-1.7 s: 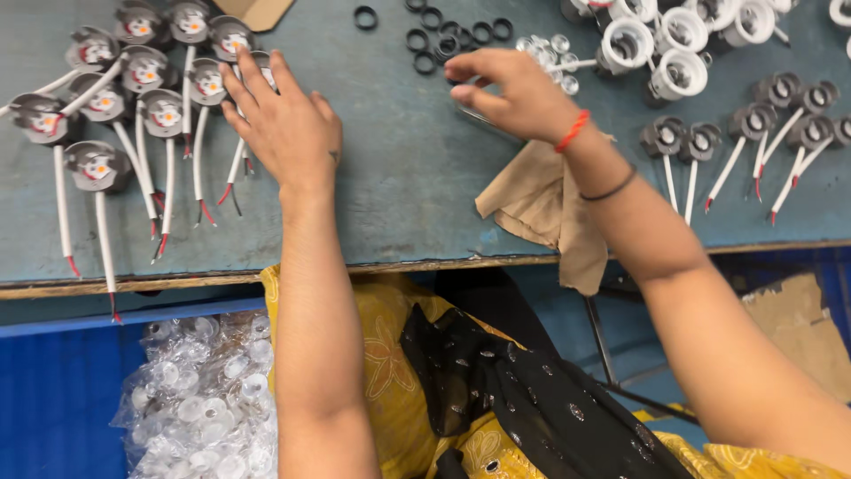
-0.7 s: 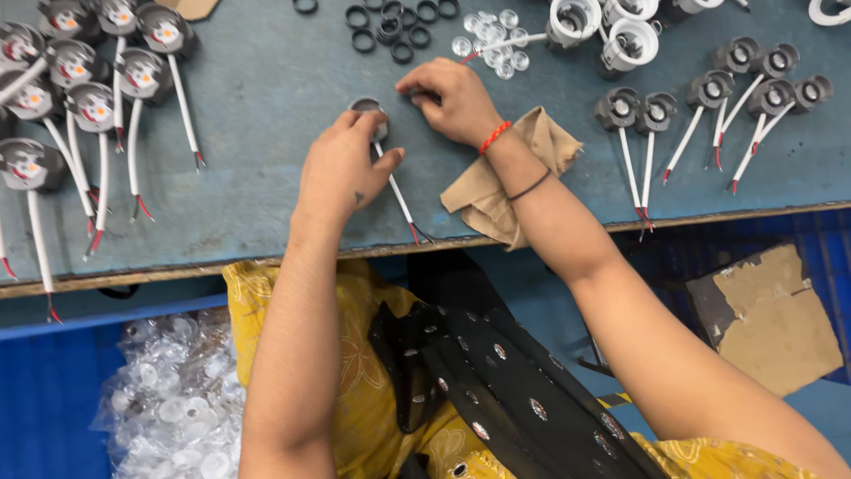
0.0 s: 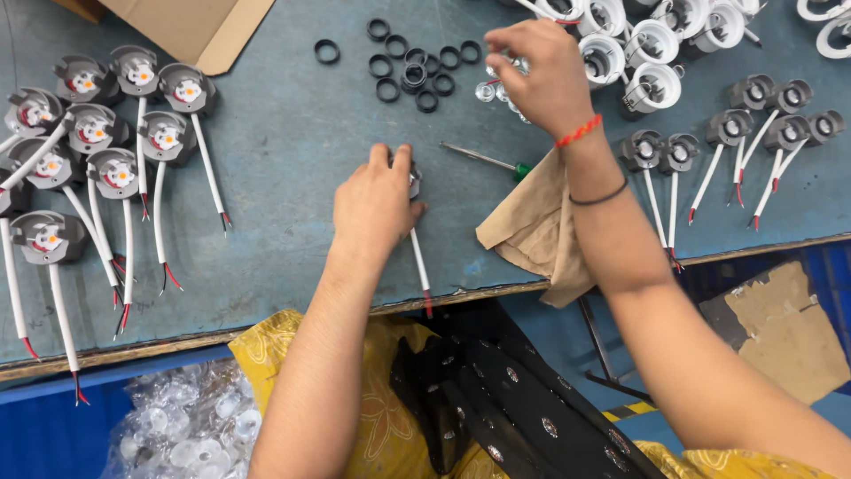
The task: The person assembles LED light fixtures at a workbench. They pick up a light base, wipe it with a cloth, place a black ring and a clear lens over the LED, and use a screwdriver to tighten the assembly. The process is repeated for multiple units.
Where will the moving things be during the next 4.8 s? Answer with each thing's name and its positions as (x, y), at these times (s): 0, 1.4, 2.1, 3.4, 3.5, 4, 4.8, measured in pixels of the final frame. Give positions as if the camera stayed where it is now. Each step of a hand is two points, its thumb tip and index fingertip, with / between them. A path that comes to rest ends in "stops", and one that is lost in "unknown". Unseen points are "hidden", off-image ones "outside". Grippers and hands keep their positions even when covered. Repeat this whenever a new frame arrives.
black plastic ring: (427, 101) (427, 101) (427, 101) (445, 130) stops
left hand: (420, 210)/(402, 147) (412, 213)/(411, 159) (412, 216)/(412, 160) (394, 157)/(398, 130) (408, 162)/(406, 139) (426, 185)/(410, 164) (419, 182)/(409, 166)
right hand: (492, 62)/(492, 46) (431, 187)/(420, 180) (443, 187)/(423, 184) (451, 137)/(451, 135) stops

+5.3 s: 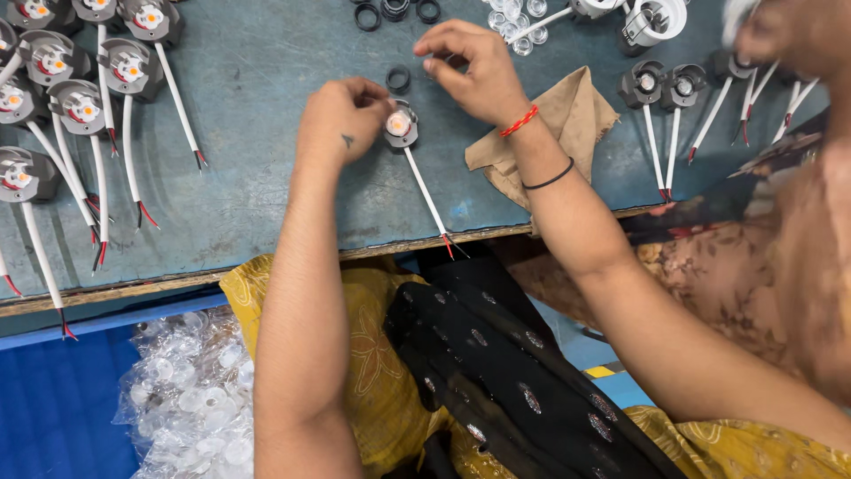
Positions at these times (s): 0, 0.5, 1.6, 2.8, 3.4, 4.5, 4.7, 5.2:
black plastic ring: (398, 80) (381, 77) (400, 117) stops
left hand: (387, 102)/(382, 96) (361, 93)/(363, 91) (365, 94)/(369, 91) (365, 89)/(376, 89) (364, 90)/(375, 91) (373, 131)/(389, 93) (385, 155)/(393, 89) (385, 153)/(391, 93)
right hand: (428, 66)/(420, 51) (394, 97)/(381, 61) (413, 129)/(403, 102) (416, 143)/(403, 111) (410, 133)/(394, 110) (412, 127)/(395, 106) stops

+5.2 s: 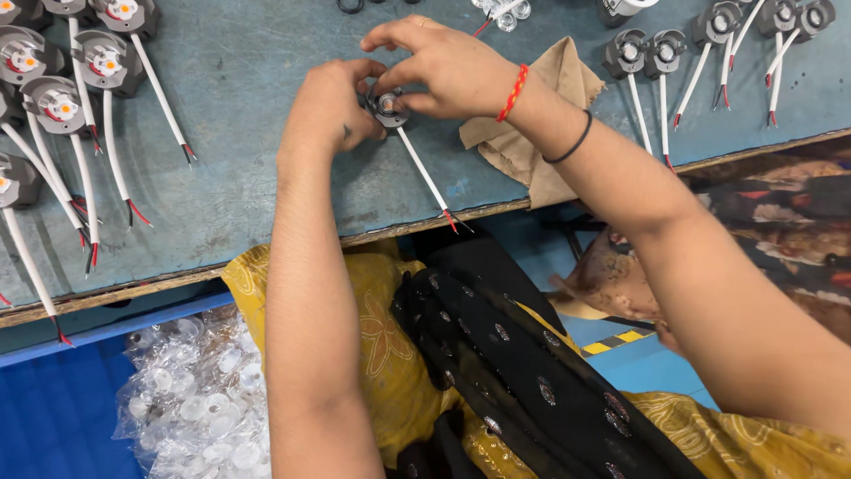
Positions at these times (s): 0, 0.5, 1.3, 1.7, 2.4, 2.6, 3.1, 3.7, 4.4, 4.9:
gray LED base with white cable: (388, 105) (384, 104) (392, 108) (388, 99) (389, 101) (384, 104) (385, 90) (381, 82) (326, 28) (238, 10)
small clear lens: (388, 102) (385, 102) (393, 107) (388, 97) (389, 99) (388, 96) (386, 89) (382, 80) (331, 26) (238, 8)
black plastic ring: (388, 102) (384, 101) (393, 107) (389, 98) (391, 100) (384, 101) (389, 87) (386, 80) (330, 26) (238, 8)
beige cloth: (543, 117) (543, 117) (543, 117) (543, 117) (543, 117) (543, 117) (543, 117) (543, 117) (543, 117) (616, 93)
left hand: (380, 142)/(382, 80) (382, 139)/(379, 78) (389, 143)/(383, 80) (386, 136)/(381, 73) (387, 137)/(381, 77) (386, 139)/(382, 73) (387, 126)/(381, 65) (383, 115)/(376, 59) (347, 66)/(319, 3) (262, 34)/outside
right hand: (400, 112)/(382, 89) (395, 111)/(392, 85) (399, 111)/(382, 90) (400, 109)/(389, 88) (398, 111)/(385, 85) (391, 114)/(392, 78) (400, 95)/(391, 73) (392, 93)/(392, 80) (494, 98)/(519, 46) (665, 58)/(675, 33)

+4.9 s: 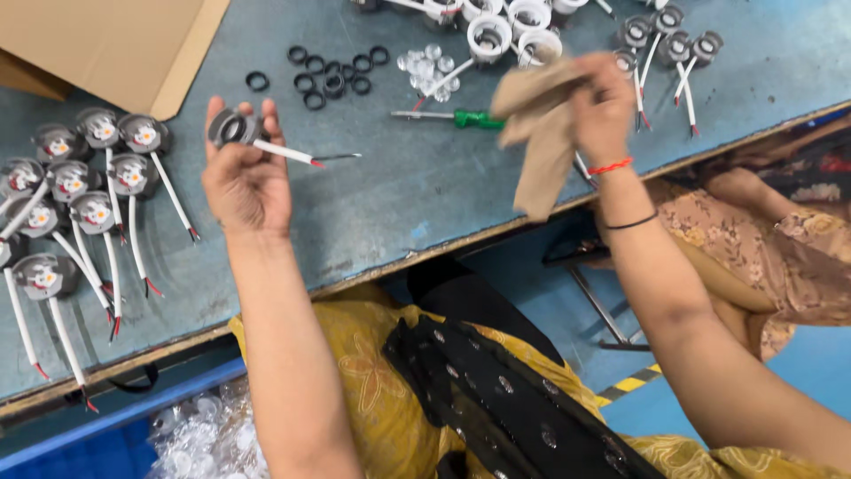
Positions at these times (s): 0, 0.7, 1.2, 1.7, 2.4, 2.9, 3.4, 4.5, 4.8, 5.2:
gray LED base with white cable: (233, 130) (278, 135) (255, 140) (324, 144) (353, 149) (343, 146) (304, 141) (365, 154) (360, 156) (355, 160)
small clear lens: (233, 129) (278, 135) (256, 139) (324, 144) hidden hidden (301, 141) (365, 154) (360, 156) (355, 160)
black plastic ring: (233, 129) (284, 134) (264, 137) (326, 145) (357, 146) (346, 143) (422, 164) stops
black plastic ring: (360, 85) (360, 85) (360, 85) (360, 85) (360, 85) (360, 85) (360, 85) (408, 111) (448, 151) (444, 166)
beige cloth: (545, 120) (561, 63) stops
green-handled screwdriver: (456, 118) (427, 143) (398, 146) (433, 125) stops
left hand: (249, 142)/(214, 93) (210, 111)/(274, 97) (195, 119)/(261, 107) (279, 114)/(320, 114) (324, 120)/(346, 125) (308, 117)/(339, 120) (274, 119)/(293, 120) (351, 134)/(349, 132) (357, 188)/(340, 131) (364, 188)/(348, 137)
right hand: (585, 83)/(585, 62) (436, 153)/(429, 134) (406, 165)/(399, 138) (429, 142)/(416, 120) (363, 155)/(358, 149) (361, 146)/(355, 138) (448, 117)/(444, 93) (412, 129)/(412, 120) (453, 166)/(451, 157) (458, 183)/(448, 154)

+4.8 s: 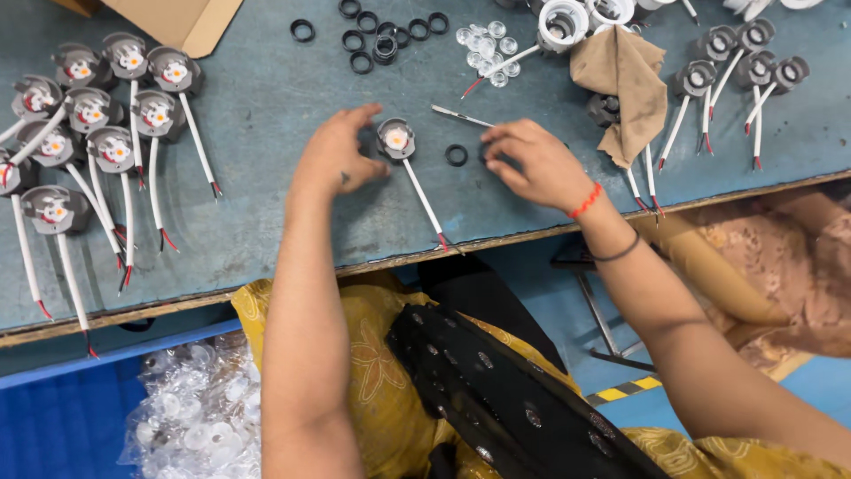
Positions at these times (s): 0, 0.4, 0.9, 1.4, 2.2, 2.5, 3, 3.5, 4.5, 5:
black plastic ring: (489, 152) (481, 167) (472, 152) (387, 146) (388, 142) (389, 141) (391, 139) (397, 145) stops
left hand: (386, 171)/(378, 107) (392, 173)/(386, 115) (391, 174)/(383, 123) (392, 173)/(378, 132) (394, 174)/(379, 131) (395, 174)/(380, 130) (401, 173)/(386, 129) (404, 173)/(388, 131) (389, 180)/(381, 123) (397, 177)/(385, 121)
right hand: (492, 168)/(492, 159) (493, 187)/(488, 154) (471, 166)/(469, 143) (397, 156)/(385, 135) (394, 157)/(385, 133) (399, 153)/(403, 133) (401, 150)/(409, 131) (405, 154)/(396, 137) (442, 245)/(443, 239) (449, 245)/(450, 231)

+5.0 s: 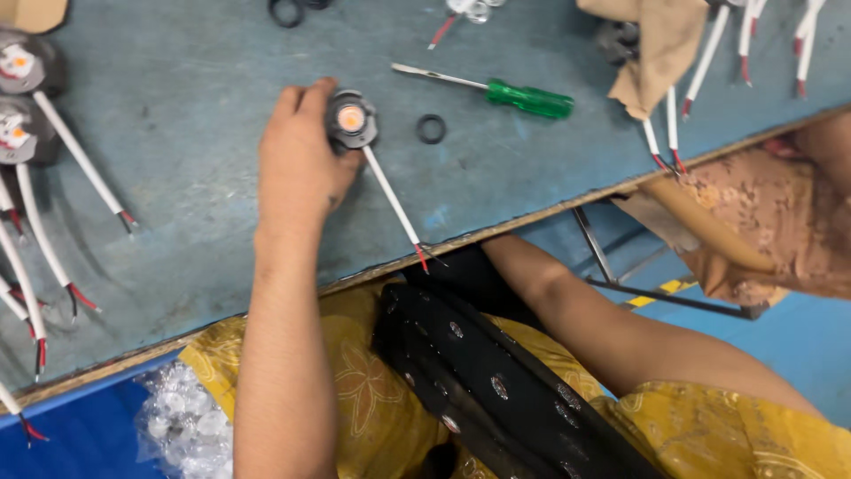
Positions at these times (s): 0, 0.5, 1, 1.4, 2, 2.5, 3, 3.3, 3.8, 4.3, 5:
gray LED base with white cable: (350, 120) (345, 109) (343, 109) (348, 114) (364, 118) (352, 97) (373, 108) (377, 115) (376, 110) (367, 103) (330, 90)
small clear lens: (350, 118) (346, 108) (343, 108) (348, 113) (364, 117) (352, 95) (372, 106) (377, 115) (377, 109) (368, 101) hidden
black plastic ring: (350, 118) (346, 108) (343, 108) (348, 113) (364, 117) (352, 95) (372, 106) (373, 118) (375, 112) (367, 102) (333, 87)
left hand: (358, 157)/(329, 81) (356, 148)/(329, 79) (356, 150)/(328, 80) (358, 153)/(334, 82) (371, 155)/(346, 81) (361, 138)/(334, 63) (370, 154)/(357, 80) (373, 161)/(362, 90) (373, 157)/(361, 86) (372, 148)/(353, 87) (350, 121)/(323, 66)
right hand: (431, 198)/(431, 180) (440, 200)/(440, 168) (435, 204)/(439, 170) (435, 198)/(437, 172) (418, 195)/(418, 176) (426, 225)/(423, 210) (421, 138)/(404, 121) (391, 129)/(363, 110) (388, 127)/(380, 103) (383, 114)/(372, 93) (344, 88)/(340, 75)

